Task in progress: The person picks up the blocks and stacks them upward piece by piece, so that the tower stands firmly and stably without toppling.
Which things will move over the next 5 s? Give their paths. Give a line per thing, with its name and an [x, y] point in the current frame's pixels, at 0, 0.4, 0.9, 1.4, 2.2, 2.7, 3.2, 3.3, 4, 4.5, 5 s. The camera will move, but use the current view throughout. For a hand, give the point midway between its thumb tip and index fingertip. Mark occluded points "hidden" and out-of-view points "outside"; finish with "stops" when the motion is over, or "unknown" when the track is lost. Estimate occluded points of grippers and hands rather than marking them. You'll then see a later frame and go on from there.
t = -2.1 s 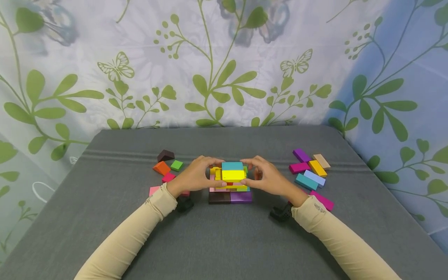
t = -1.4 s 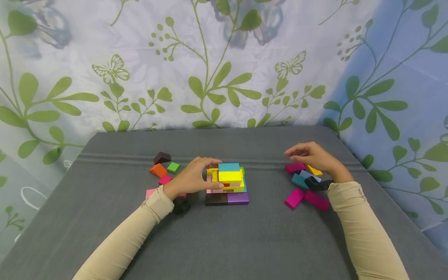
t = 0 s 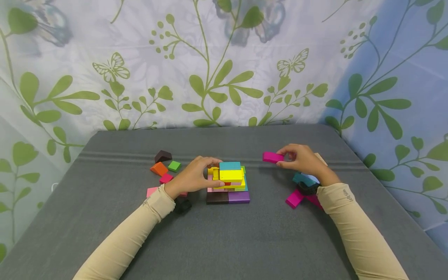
magenta rectangular block: [273, 157] [262, 156] [245, 159] [236, 163] [230, 164] stops
magenta rectangular block: [295, 199] [295, 199] [295, 199] [295, 199] [295, 199] [295, 199] [295, 199] [295, 199] [293, 195] [286, 189] [272, 183]
right hand: [281, 160] [269, 159] [254, 162] [244, 165] [238, 165] [259, 164] [291, 180] [296, 184] [301, 196] [294, 192] [280, 186]

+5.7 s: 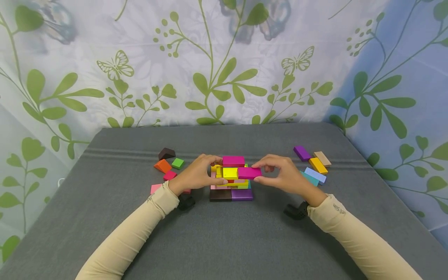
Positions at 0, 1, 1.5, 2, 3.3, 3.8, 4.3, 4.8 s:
magenta rectangular block: [249, 173] [234, 169] stops
teal rectangular block: [310, 178] [310, 178] [310, 178] [310, 178] [310, 178] [307, 180] [297, 178] [287, 174]
right hand: [258, 175] [243, 172] [247, 165] [248, 165] [312, 182] [305, 176] [299, 178] [295, 175]

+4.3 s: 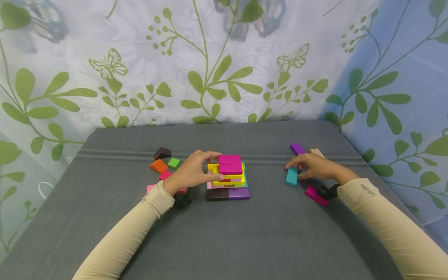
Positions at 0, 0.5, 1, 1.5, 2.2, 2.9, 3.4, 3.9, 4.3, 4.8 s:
teal rectangular block: [292, 176] [282, 172] [268, 156] [248, 153] [232, 156] stops
right hand: [295, 175] [291, 173] [278, 160] [259, 155] [242, 158] [241, 157] [265, 161] [287, 170] [309, 178] [317, 190]

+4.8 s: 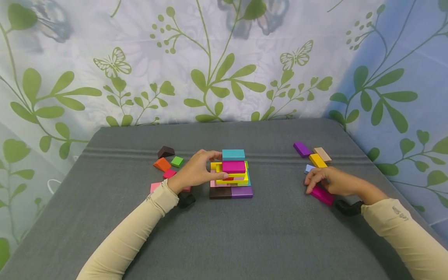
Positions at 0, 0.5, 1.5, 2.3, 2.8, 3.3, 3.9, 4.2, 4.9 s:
magenta rectangular block: [321, 194] [300, 191] [266, 166] [241, 165] [235, 163] stops
right hand: [321, 189] [309, 189] [277, 169] [252, 167] [245, 166] [246, 166] [276, 164] [289, 166] [317, 165]

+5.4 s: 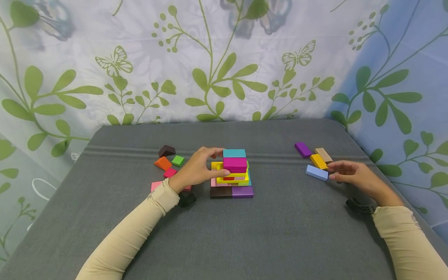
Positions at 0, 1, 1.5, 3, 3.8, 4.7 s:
light blue rectangular block: [317, 173] [314, 172] [301, 160] [240, 150] [234, 150] [235, 150]
right hand: [333, 173] [329, 175] [315, 165] [253, 152] [248, 151] [281, 133]

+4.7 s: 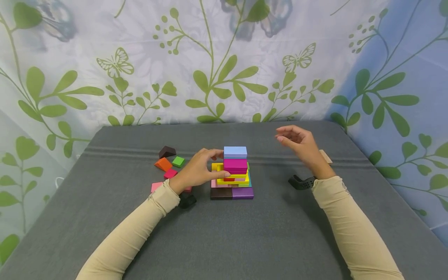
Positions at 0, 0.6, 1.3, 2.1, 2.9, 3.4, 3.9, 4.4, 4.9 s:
purple rectangular block: [304, 151] [304, 151] [303, 151] [292, 143] [271, 142] [255, 152] [241, 163] [238, 161] [237, 161]
right hand: [281, 135] [315, 142] [312, 157] [302, 147] [283, 144] [268, 154] [254, 165] [250, 164] [251, 158]

